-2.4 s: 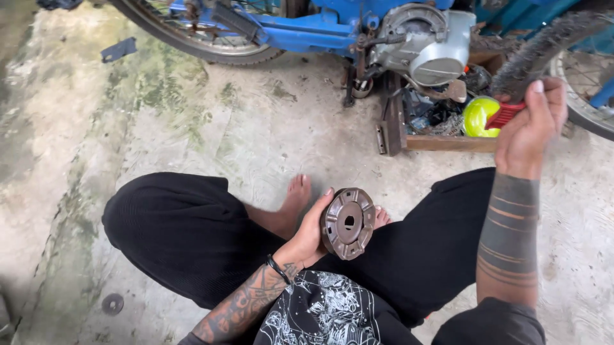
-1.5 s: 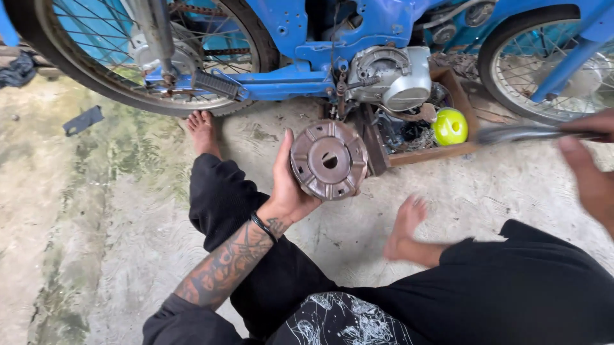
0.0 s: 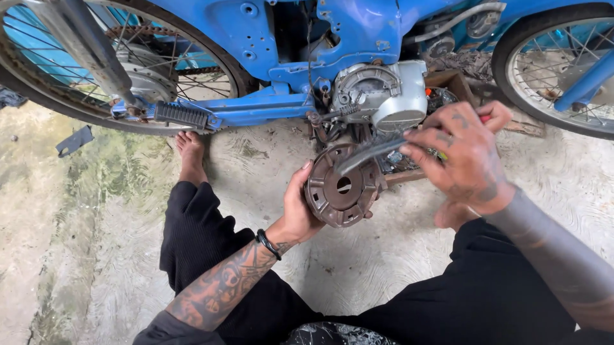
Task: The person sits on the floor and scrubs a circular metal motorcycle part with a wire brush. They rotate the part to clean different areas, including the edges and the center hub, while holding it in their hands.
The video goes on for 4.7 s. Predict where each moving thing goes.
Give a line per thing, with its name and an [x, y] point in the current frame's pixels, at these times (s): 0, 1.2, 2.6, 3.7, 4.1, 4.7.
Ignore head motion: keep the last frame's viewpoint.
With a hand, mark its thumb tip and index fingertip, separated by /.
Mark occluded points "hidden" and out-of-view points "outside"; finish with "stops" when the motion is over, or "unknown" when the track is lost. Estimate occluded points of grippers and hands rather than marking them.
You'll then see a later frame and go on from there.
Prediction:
round brown metal clutch part: [342, 186] [346, 185] [341, 176] [326, 167] [328, 168] [334, 171]
wire brush with red handle: [408, 141] [403, 147] [392, 162] [395, 167] [413, 143] [411, 154]
left hand: [311, 164]/[355, 153] [316, 164]/[356, 152] [306, 161]/[351, 147] [281, 160]/[310, 149] [287, 160]/[315, 152] [292, 156]/[323, 147]
right hand: [393, 152]/[398, 143] [389, 155]/[397, 148] [383, 174]/[390, 167] [390, 166]/[396, 160] [397, 153]/[410, 148] [403, 153]/[410, 147]

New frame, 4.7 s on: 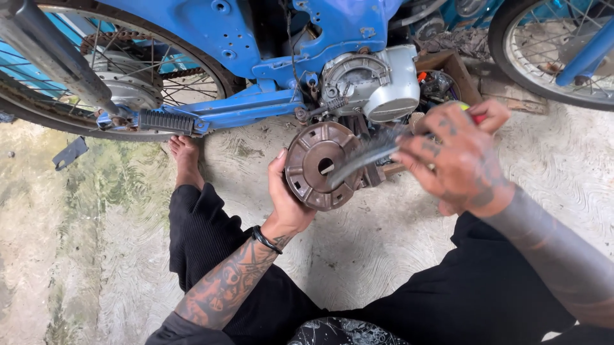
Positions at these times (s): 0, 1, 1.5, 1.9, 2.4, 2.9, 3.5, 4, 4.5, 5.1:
round brown metal clutch part: [324, 166] [331, 169] [333, 172] [333, 170] [333, 174] [335, 175] [337, 175] [343, 183] [347, 183] [350, 188]
wire brush with red handle: [401, 144] [380, 145] [390, 147] [397, 127] [388, 132] [389, 141] [396, 141] [391, 148] [400, 128] [389, 147]
left hand: [280, 153]/[312, 142] [292, 161]/[319, 153] [295, 155]/[336, 139] [292, 151]/[335, 137] [292, 152]/[342, 139] [294, 146]/[341, 141] [296, 145]/[343, 141] [310, 148]/[360, 149] [311, 152]/[363, 154] [315, 156]/[362, 157]
right hand: [393, 143]/[401, 137] [379, 144]/[389, 139] [380, 149]/[390, 140] [383, 137]/[391, 129] [378, 144]/[384, 138] [376, 154]/[384, 146] [387, 146]/[393, 138] [384, 148]/[391, 142] [384, 138]/[392, 131] [384, 147]/[391, 143]

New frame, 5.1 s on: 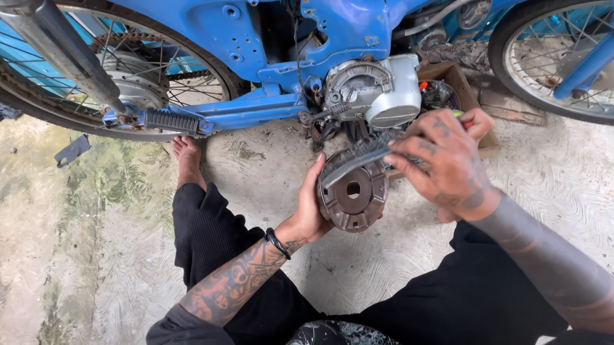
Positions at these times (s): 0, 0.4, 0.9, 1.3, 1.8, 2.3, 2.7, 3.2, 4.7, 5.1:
round brown metal clutch part: [352, 190] [350, 187] [347, 184] [328, 162] [317, 161] [302, 158] [297, 160] [295, 165] [311, 158] [310, 160]
wire brush with red handle: [391, 150] [397, 139] [397, 148] [436, 114] [379, 164] [387, 156] [381, 154] [392, 146] [413, 129] [404, 136]
left hand: [319, 158]/[364, 160] [316, 157]/[361, 161] [317, 155]/[358, 154] [285, 152]/[323, 139] [297, 171]/[313, 118] [282, 184]/[295, 113] [287, 197]/[287, 112] [278, 203]/[284, 115] [277, 174]/[296, 133] [276, 172]/[299, 124]
right hand: [386, 150]/[393, 146] [388, 147]/[396, 141] [390, 149]/[398, 145] [434, 123]/[443, 117] [379, 172]/[383, 164] [383, 168]/[387, 159] [379, 169]/[380, 160] [388, 157]/[393, 147] [409, 137]/[415, 131] [401, 141]/[409, 135]

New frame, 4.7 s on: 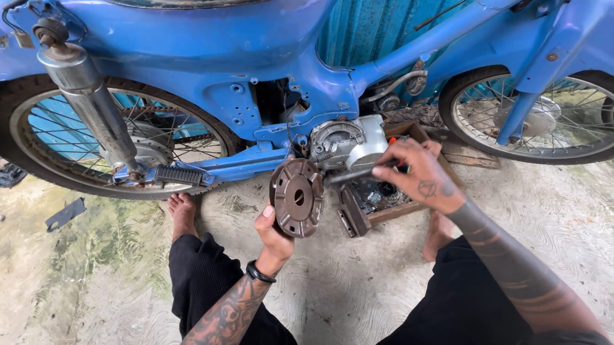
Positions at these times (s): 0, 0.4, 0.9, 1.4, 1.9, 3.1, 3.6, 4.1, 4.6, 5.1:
round brown metal clutch part: [297, 197] [297, 198] [302, 202] [305, 199] [301, 193] [308, 204] [302, 197] stops
wire brush with red handle: [376, 171] [370, 176] [353, 204] [374, 173] [373, 178] [356, 201] [377, 171] [373, 176] [352, 200] [379, 167]
left hand: [269, 212]/[284, 178] [270, 208]/[287, 170] [277, 210]/[295, 168] [281, 201]/[299, 168] [266, 198]/[287, 176] [275, 201]/[304, 175] [268, 202]/[293, 182] [259, 201]/[286, 185] [269, 200]/[296, 185] [264, 204]/[286, 185]
right hand: [374, 177]/[377, 172] [368, 180]/[374, 175] [354, 200]/[360, 194] [374, 180]/[379, 172] [370, 183]/[377, 174] [356, 200]/[365, 191] [370, 175]/[377, 172] [372, 178]/[378, 172] [355, 199]/[362, 190] [374, 173]/[382, 168]

